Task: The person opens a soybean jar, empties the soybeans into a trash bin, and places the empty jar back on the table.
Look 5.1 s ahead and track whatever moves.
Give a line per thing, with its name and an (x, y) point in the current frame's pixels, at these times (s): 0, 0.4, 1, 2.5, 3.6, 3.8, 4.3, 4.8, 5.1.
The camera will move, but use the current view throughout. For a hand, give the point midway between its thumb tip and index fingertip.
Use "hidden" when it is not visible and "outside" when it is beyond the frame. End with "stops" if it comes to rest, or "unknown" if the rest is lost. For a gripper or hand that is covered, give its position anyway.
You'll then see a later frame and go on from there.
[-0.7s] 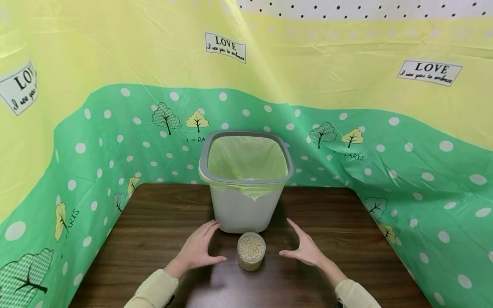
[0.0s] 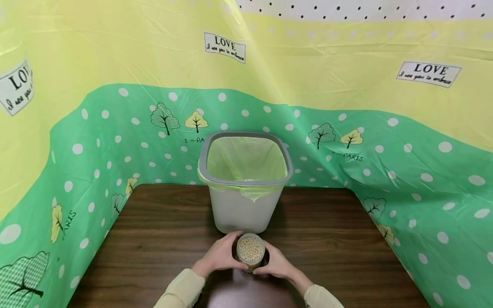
clear plastic jar: (250, 254) (251, 253) (249, 239) (250, 244) (249, 239) (249, 235) (247, 238) (249, 229) (248, 238)
round translucent jar lid: (250, 248) (251, 248) (249, 234) (249, 235) (248, 235) (249, 230) (246, 231) (247, 222) (247, 231)
left hand: (253, 250) (254, 251) (252, 238) (252, 234) (255, 237) (255, 231) (249, 230) (248, 224) (248, 228)
right hand: (261, 255) (258, 255) (258, 242) (255, 242) (255, 240) (255, 238) (256, 238) (257, 228) (256, 236)

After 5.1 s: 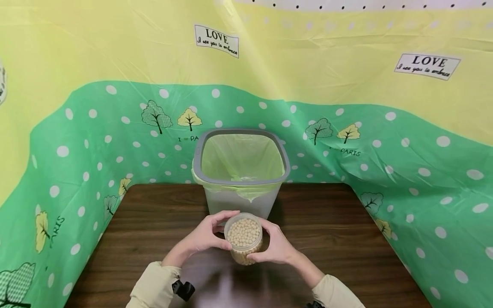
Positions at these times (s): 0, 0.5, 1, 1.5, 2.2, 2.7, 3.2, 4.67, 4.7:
clear plastic jar: (245, 240) (247, 237) (249, 226) (248, 237) (247, 237) (247, 234) (251, 233) (259, 233) (259, 233)
round translucent jar lid: (243, 233) (244, 228) (246, 219) (247, 229) (246, 230) (245, 227) (231, 219) (192, 253) (192, 253)
left hand: (244, 229) (243, 225) (245, 221) (248, 226) (248, 227) (247, 224) (233, 218) (195, 255) (195, 255)
right hand: (253, 237) (255, 234) (255, 224) (256, 234) (255, 234) (256, 232) (260, 231) (269, 232) (269, 232)

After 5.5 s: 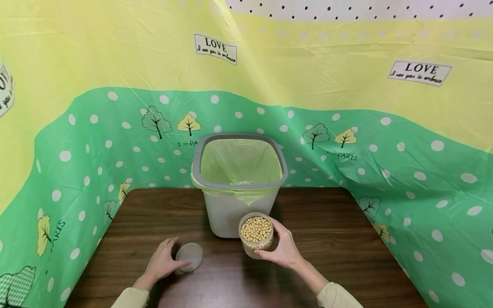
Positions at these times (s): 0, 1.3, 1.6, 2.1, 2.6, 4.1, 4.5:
clear plastic jar: (256, 234) (261, 231) (264, 230) (273, 218) (285, 194) (287, 152) (286, 153)
left hand: (191, 250) (206, 172) stops
right hand: (266, 234) (270, 230) (274, 229) (284, 218) (298, 193) (299, 153) (299, 154)

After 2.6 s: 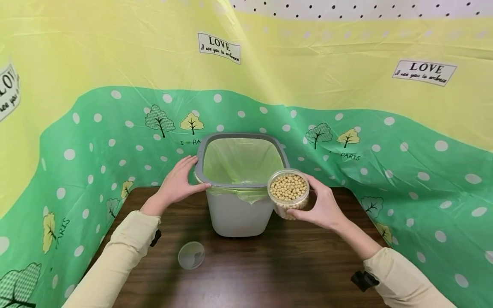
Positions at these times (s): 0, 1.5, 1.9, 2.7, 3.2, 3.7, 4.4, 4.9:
clear plastic jar: (288, 193) (290, 152) (289, 152) (289, 152) (287, 152) (285, 152) (283, 152) (280, 150)
right hand: (301, 193) (302, 153) (302, 154) (300, 154) (298, 154) (296, 156) (291, 153) (288, 150)

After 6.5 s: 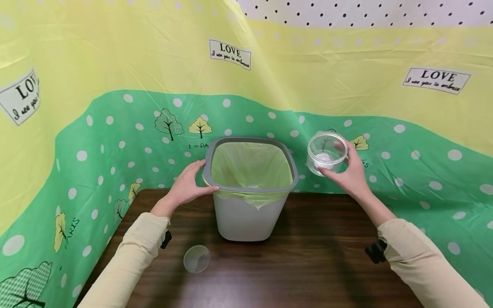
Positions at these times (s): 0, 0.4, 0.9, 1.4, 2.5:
clear plastic jar: (327, 154) (331, 184) (321, 216) (307, 238) (308, 248)
right hand: (337, 154) (343, 184) (332, 217) (319, 240) (320, 250)

